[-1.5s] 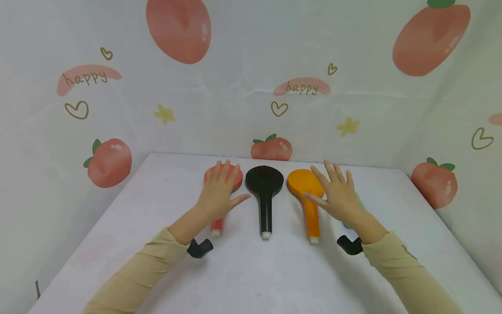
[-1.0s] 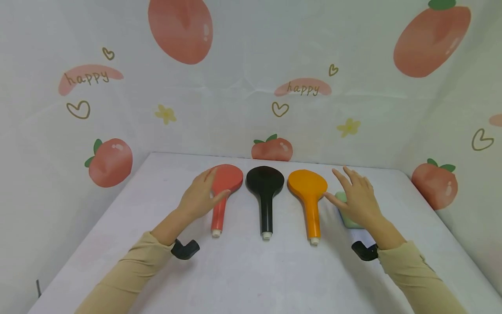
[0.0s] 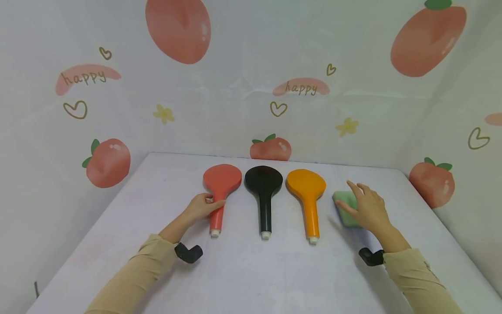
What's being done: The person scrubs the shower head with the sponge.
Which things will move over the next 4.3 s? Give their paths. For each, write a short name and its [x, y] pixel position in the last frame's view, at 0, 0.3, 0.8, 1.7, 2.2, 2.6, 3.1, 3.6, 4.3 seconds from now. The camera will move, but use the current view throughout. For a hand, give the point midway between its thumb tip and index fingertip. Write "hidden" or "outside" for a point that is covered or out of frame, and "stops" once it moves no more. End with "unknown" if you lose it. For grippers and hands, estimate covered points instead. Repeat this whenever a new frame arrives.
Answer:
red shower head: [220, 190] [221, 190] [228, 185] [254, 187] [262, 187] [264, 189] stops
green sponge: [347, 209] [347, 209] [348, 208] [348, 204] [326, 177] [291, 179] [278, 184] [287, 176] [291, 167]
left hand: [214, 201] [214, 203] [226, 202] [251, 213] [259, 215] [263, 218] stops
right hand: [343, 193] [344, 195] [344, 202] [344, 202] [322, 179] [287, 189] [275, 196] [284, 186] [289, 178]

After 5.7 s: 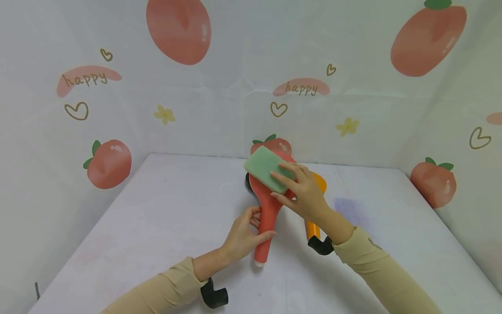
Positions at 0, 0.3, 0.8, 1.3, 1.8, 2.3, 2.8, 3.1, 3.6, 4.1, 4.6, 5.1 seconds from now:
red shower head: [271, 194] [272, 196] [270, 196] [271, 196] [267, 193] [269, 193] [268, 192] [267, 191] [270, 189] [269, 186] [265, 181] [266, 181]
green sponge: [270, 170] [283, 158] [260, 188] [265, 185] [297, 169] [281, 190] [299, 170] [283, 187] [300, 164] [302, 159] [303, 163] [309, 157]
left hand: [268, 225] [267, 225] [267, 224] [267, 223] [265, 219] [267, 217] [268, 220] [267, 219] [269, 221] [265, 216] [260, 211] [254, 209]
right hand: [271, 183] [278, 172] [264, 202] [267, 200] [297, 184] [286, 206] [299, 187] [288, 202] [302, 182] [307, 174] [310, 178] [318, 168]

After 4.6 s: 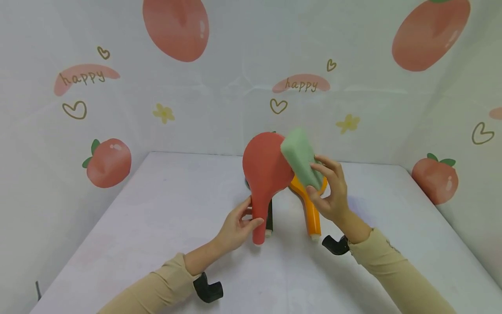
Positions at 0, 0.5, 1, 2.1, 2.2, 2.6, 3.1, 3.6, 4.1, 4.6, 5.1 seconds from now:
red shower head: [265, 179] [266, 179] [271, 180] [273, 182] [274, 184] [274, 186] [273, 190] [269, 193] [265, 195] [265, 197] [279, 178]
green sponge: [303, 160] [309, 155] [310, 151] [312, 152] [308, 151] [309, 153] [293, 159] [277, 171] [276, 173] [269, 180] [263, 187]
left hand: [260, 209] [254, 207] [251, 205] [247, 202] [247, 202] [247, 203] [248, 204] [248, 204] [249, 204] [250, 204] [252, 207]
right hand: [310, 175] [319, 166] [321, 157] [319, 156] [315, 156] [314, 159] [293, 168] [275, 185] [270, 190] [265, 197] [262, 204]

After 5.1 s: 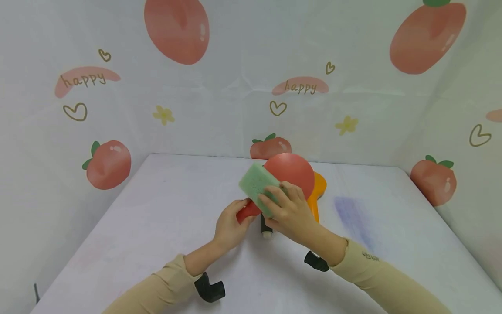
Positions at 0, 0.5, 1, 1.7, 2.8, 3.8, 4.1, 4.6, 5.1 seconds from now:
red shower head: [278, 180] [265, 186] [262, 190] [265, 196] [270, 199] [272, 201] [271, 202] [270, 198] [269, 197]
green sponge: [263, 188] [271, 189] [285, 180] [275, 182] [279, 171] [289, 166] [274, 182] [288, 173] [295, 172]
left hand: [251, 209] [252, 209] [262, 212] [268, 217] [270, 223] [269, 227] [268, 226] stops
right hand: [261, 205] [273, 206] [286, 197] [276, 199] [279, 184] [286, 181] [277, 195] [288, 187] [294, 186]

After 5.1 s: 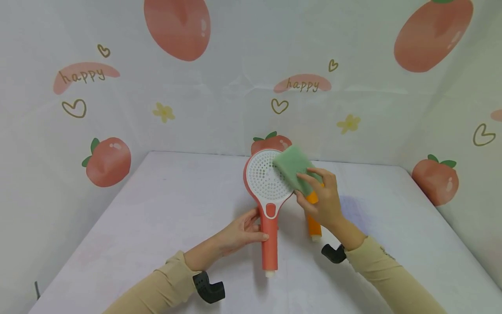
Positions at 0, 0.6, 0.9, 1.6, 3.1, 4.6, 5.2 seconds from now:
red shower head: [270, 196] [267, 194] [264, 192] [262, 194] [256, 194] stops
green sponge: [296, 171] [283, 191] [280, 205] [278, 207] [275, 242] [267, 237] [276, 221]
left hand: [268, 222] [268, 215] [266, 214] [254, 197] [245, 191] stops
right hand: [296, 185] [287, 206] [285, 222] [283, 224] [281, 253] [272, 255] [280, 238]

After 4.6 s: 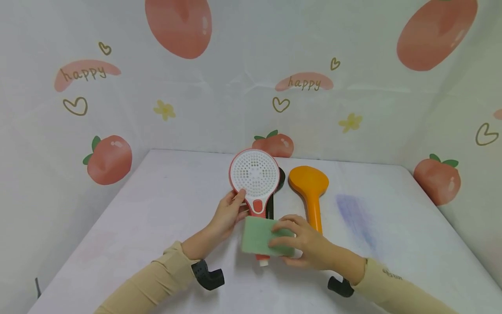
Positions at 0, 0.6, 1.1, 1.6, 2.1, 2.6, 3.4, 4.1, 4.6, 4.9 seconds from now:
green sponge: [268, 236] [277, 220] [272, 246] [279, 213] [279, 206] [272, 249] [279, 210] [275, 239] [273, 242] [277, 230]
left hand: [243, 190] [243, 191] [241, 189] [242, 193] [244, 193] [240, 189] [243, 192] [250, 194] [255, 196] [257, 196]
right hand: [272, 254] [281, 237] [279, 261] [284, 230] [281, 224] [279, 262] [283, 228] [281, 256] [281, 258] [283, 248]

